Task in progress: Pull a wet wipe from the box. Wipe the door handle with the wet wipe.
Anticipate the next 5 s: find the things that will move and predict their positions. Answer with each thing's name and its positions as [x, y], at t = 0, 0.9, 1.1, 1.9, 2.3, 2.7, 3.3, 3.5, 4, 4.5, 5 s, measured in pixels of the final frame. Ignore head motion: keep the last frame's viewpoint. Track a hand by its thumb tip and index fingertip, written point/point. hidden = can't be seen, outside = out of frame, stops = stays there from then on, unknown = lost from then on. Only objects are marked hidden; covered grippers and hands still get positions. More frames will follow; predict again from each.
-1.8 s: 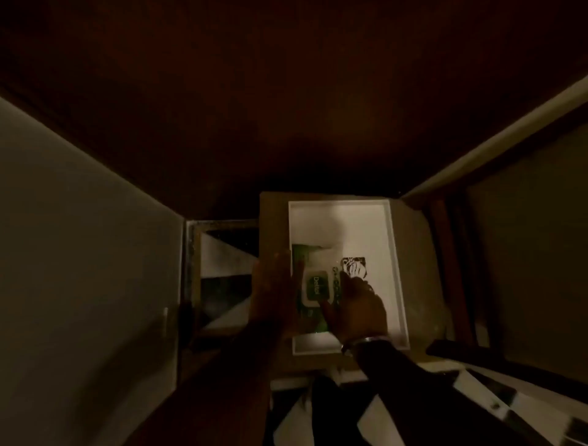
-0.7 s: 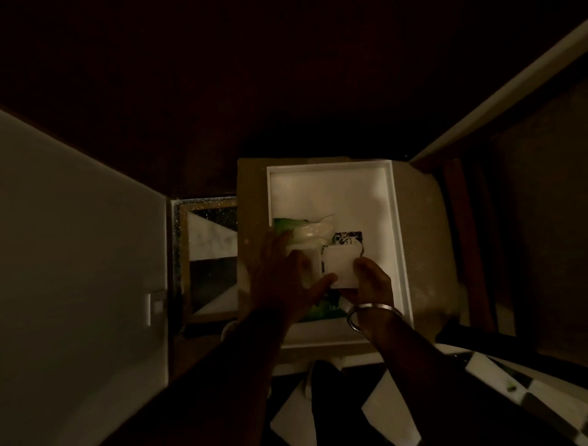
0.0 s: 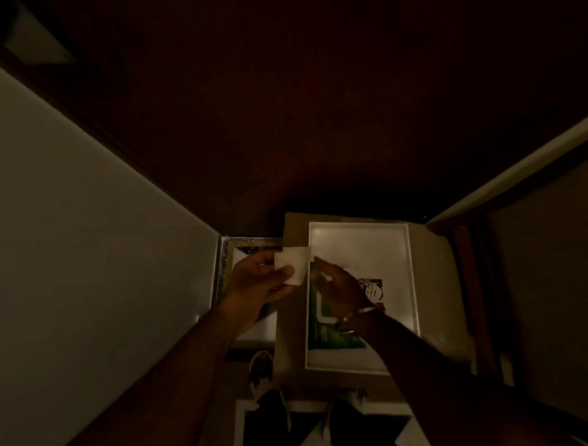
white wet wipe: [292, 264] outside outside outside outside outside outside outside outside outside outside
left hand: [291, 271]/[286, 255] outside outside outside outside outside outside outside outside outside outside

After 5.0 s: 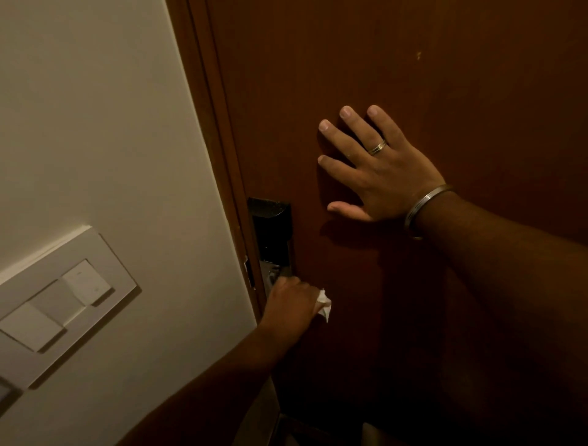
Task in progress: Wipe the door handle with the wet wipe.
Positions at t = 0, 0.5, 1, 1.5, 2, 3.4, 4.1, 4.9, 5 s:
white wet wipe: [323, 304] [278, 280] [281, 284] [277, 279] [285, 287] [266, 284] [274, 277] [275, 287] [282, 285]
left hand: [323, 305]/[311, 305] [255, 296]/[266, 273] [270, 299]/[277, 282] [274, 291]/[284, 280] [284, 293]/[289, 272] [255, 291]/[258, 270] [271, 278]/[273, 274] [272, 307]/[285, 285] [280, 312]/[293, 288]

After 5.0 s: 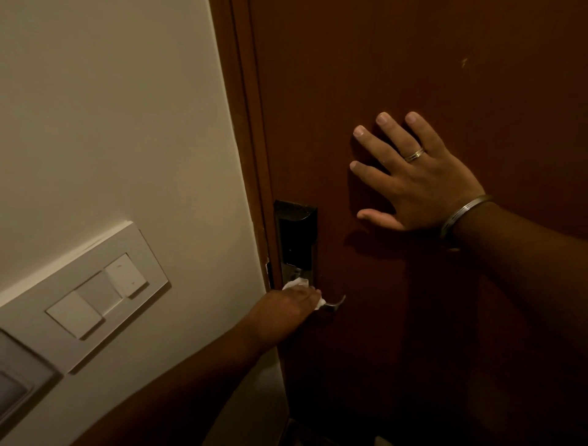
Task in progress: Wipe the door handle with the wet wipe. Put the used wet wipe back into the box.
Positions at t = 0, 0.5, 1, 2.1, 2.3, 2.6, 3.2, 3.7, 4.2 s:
white wet wipe: [303, 289] [327, 298] [302, 281] [295, 292] [349, 313] [299, 295] [410, 405] outside outside
left hand: [300, 316]/[315, 293] [334, 320]/[341, 312] [314, 307]/[319, 287] [290, 296]/[304, 283] [331, 320]/[340, 303] [294, 294]/[305, 289] [399, 396]/[407, 389] outside outside
right hand: [357, 206]/[362, 148] [356, 205]/[361, 149] [357, 205]/[362, 149] [355, 206]/[360, 151] [357, 207]/[361, 150] [359, 206]/[363, 150] [392, 234]/[385, 200] outside outside

